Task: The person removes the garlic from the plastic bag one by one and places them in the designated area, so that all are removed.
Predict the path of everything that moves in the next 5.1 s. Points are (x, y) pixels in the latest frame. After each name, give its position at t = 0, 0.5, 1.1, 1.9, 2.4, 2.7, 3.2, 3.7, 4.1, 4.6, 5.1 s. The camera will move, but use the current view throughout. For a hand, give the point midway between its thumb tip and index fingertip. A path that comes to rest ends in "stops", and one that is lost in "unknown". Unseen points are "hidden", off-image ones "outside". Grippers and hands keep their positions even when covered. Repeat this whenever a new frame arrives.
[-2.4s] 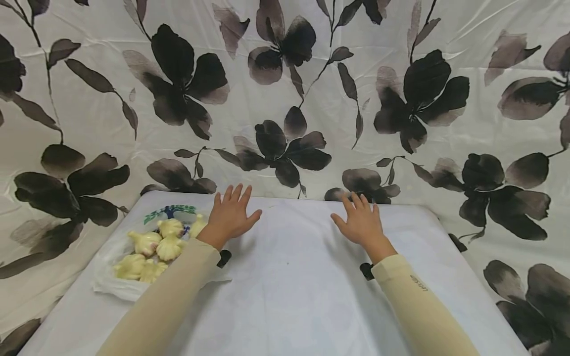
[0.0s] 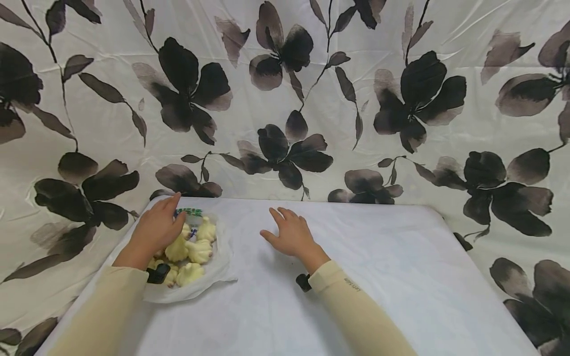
white plastic bag of garlic: (176, 255) (176, 255) (176, 255) (176, 255) (176, 255) (173, 256) (175, 255) (185, 254) (198, 252) (216, 250) (236, 248)
garlic bulb: (190, 274) (190, 274) (190, 274) (190, 274) (190, 274) (191, 274) (193, 273) (203, 272) (216, 270) (234, 268) (254, 267)
garlic bulb: (199, 251) (199, 251) (199, 251) (199, 251) (199, 251) (200, 251) (203, 251) (212, 251) (224, 249) (241, 248) (260, 246)
left hand: (177, 202) (163, 210) (151, 216) (131, 222) (119, 232) (120, 237) (120, 242) (131, 242) (145, 240) (166, 237) (186, 234)
right hand: (259, 219) (245, 225) (235, 230) (219, 239) (215, 242) (216, 243) (221, 243) (232, 242) (243, 241) (260, 240) (277, 238)

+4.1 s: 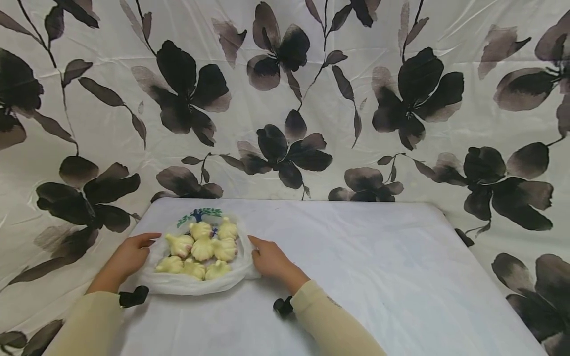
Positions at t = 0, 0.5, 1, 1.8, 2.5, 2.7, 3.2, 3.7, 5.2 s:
white plastic bag of garlic: (199, 252) (217, 250) (236, 248) (269, 246) (293, 246) stops
garlic bulb: (217, 270) (235, 268) (255, 266) (290, 264) (314, 264) stops
garlic bulb: (225, 249) (242, 248) (261, 246) (293, 244) (315, 243) stops
left hand: (147, 241) (168, 238) (188, 235) (222, 233) (245, 232) (246, 232) (248, 230) (250, 230) (245, 235)
right hand: (244, 241) (260, 240) (278, 237) (312, 236) (335, 236) (337, 236) (333, 237) (328, 237) (307, 257)

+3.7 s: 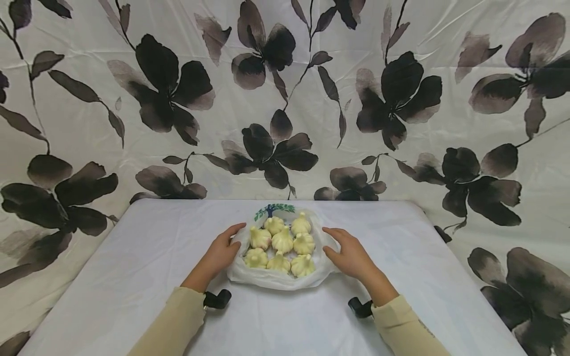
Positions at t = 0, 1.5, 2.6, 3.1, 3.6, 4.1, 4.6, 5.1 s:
garlic bulb: (303, 265) (301, 268) (314, 251) (334, 239) (357, 235) (375, 233) (390, 234) (405, 238)
right hand: (314, 237) (293, 257) (307, 235) (328, 225) (351, 221) (369, 219) (384, 220) (399, 223)

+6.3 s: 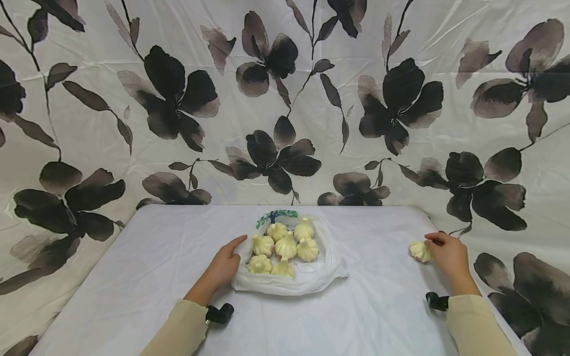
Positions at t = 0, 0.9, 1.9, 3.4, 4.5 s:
right hand: (416, 238) (396, 225) (346, 220) (295, 238) (291, 242)

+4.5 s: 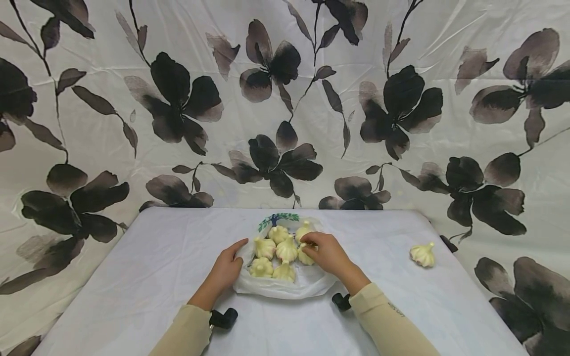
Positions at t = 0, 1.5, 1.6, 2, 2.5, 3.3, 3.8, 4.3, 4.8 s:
garlic bulb: (307, 254) (330, 237) (333, 236) (345, 232) (360, 231) (381, 229) (389, 231) (395, 234) (398, 237)
right hand: (293, 245) (321, 222) (324, 221) (335, 217) (350, 218) (373, 217) (382, 218) (389, 222) (391, 226)

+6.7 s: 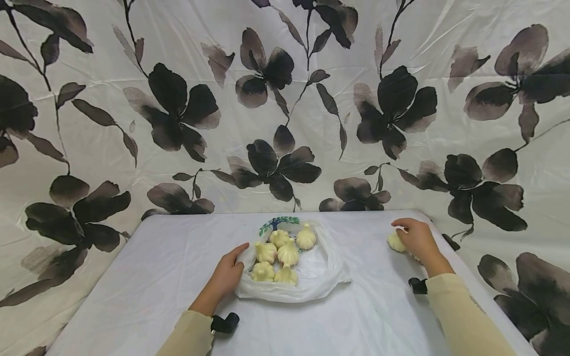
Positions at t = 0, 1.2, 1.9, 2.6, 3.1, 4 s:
right hand: (385, 225) (351, 217) (329, 217) (313, 218) (305, 219) (297, 221)

